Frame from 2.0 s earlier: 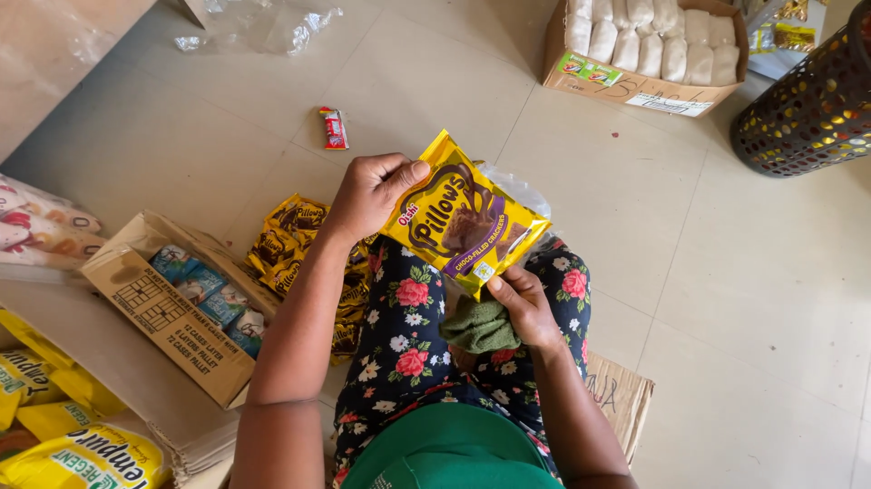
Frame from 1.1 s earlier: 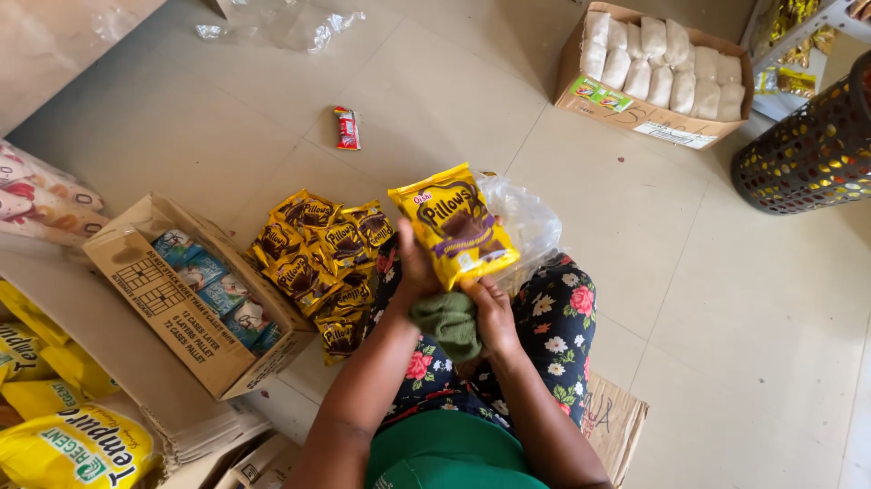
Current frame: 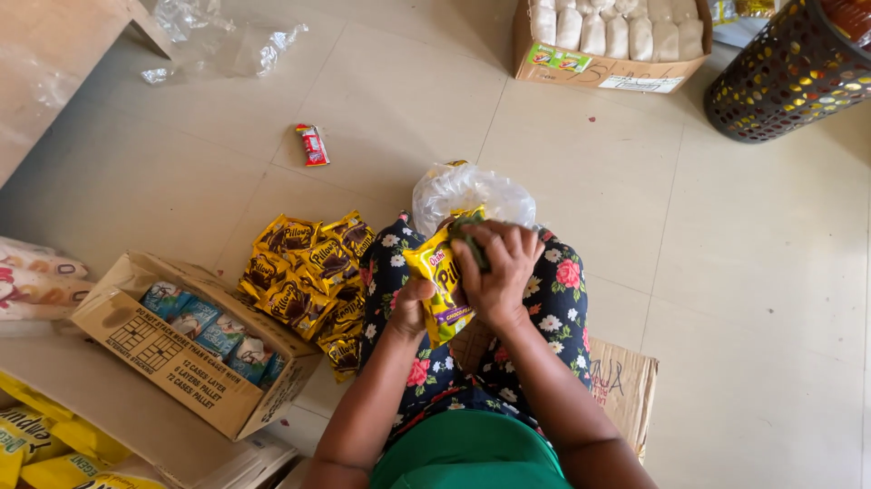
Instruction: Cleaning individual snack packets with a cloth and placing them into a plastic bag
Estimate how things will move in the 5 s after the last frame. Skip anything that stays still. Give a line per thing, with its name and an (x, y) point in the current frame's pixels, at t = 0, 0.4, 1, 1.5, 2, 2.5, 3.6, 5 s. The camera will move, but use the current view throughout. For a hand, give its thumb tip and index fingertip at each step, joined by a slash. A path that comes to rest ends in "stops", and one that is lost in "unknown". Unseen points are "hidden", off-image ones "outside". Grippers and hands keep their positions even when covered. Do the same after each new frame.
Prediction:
yellow Pillows snack packet: (440, 278) (445, 288) (443, 265) (433, 233) (448, 244) (430, 235) (449, 295) (441, 262)
dark green cloth: (471, 239) (484, 246) (451, 260) (437, 284) (457, 273) (492, 303) (479, 230) (486, 243)
left hand: (439, 290)/(449, 249) (444, 301)/(460, 224) (425, 266)/(460, 236) (368, 220)/(440, 196) (408, 238)/(435, 201) (366, 224)/(408, 200) (420, 252)/(471, 246) (406, 240)/(457, 226)
right hand: (447, 245)/(460, 224) (460, 238)/(481, 245) (433, 277)/(441, 238) (427, 315)/(424, 275) (442, 297)/(446, 260) (517, 270)/(490, 251) (464, 238)/(473, 215) (461, 245)/(485, 235)

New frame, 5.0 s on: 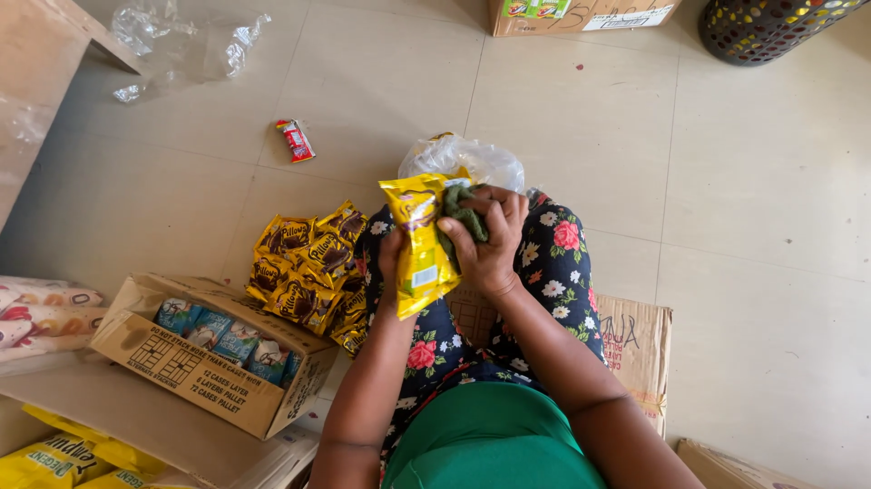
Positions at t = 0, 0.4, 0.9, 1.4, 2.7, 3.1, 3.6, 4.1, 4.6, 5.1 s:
yellow Pillows snack packet: (423, 242) (412, 226) (388, 216) (411, 199) (430, 212) (449, 216) (450, 226) (447, 236) (300, 286) hidden
dark green cloth: (463, 217) (415, 268) (450, 296) (450, 284) (483, 239) (503, 221) (483, 222) (519, 206) (539, 205) (550, 206)
left hand: (384, 225)/(434, 202) (395, 225)/(436, 201) (370, 204)/(406, 174) (398, 191)/(394, 185) (435, 215)/(425, 212) (453, 233)/(433, 211) (456, 240)/(449, 216) (447, 248)/(441, 226) (293, 286)/(286, 286) (387, 226)/(378, 214)
right hand: (437, 223)/(461, 209) (394, 302)/(404, 271) (453, 250)/(440, 256) (446, 262)/(458, 281) (468, 227)/(485, 211) (496, 220)/(518, 182) (462, 209)/(480, 194) (518, 172)/(534, 181) (580, 165)/(548, 170) (593, 171)/(549, 172)

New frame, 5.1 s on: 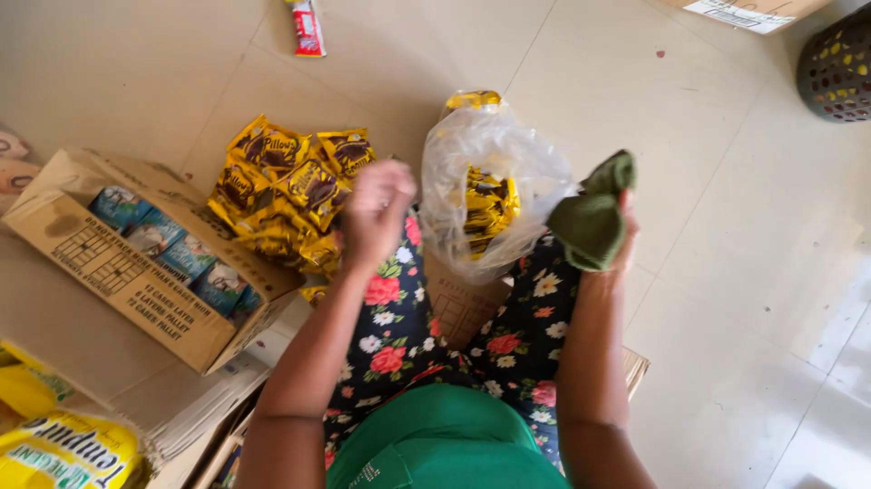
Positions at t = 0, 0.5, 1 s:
dark green cloth: (593, 213) (582, 223) (567, 195)
left hand: (412, 183)/(407, 168) (486, 193)/(486, 194) (473, 188)/(471, 192)
right hand: (657, 195)/(606, 176) (631, 207)/(583, 195) (628, 184)/(578, 162)

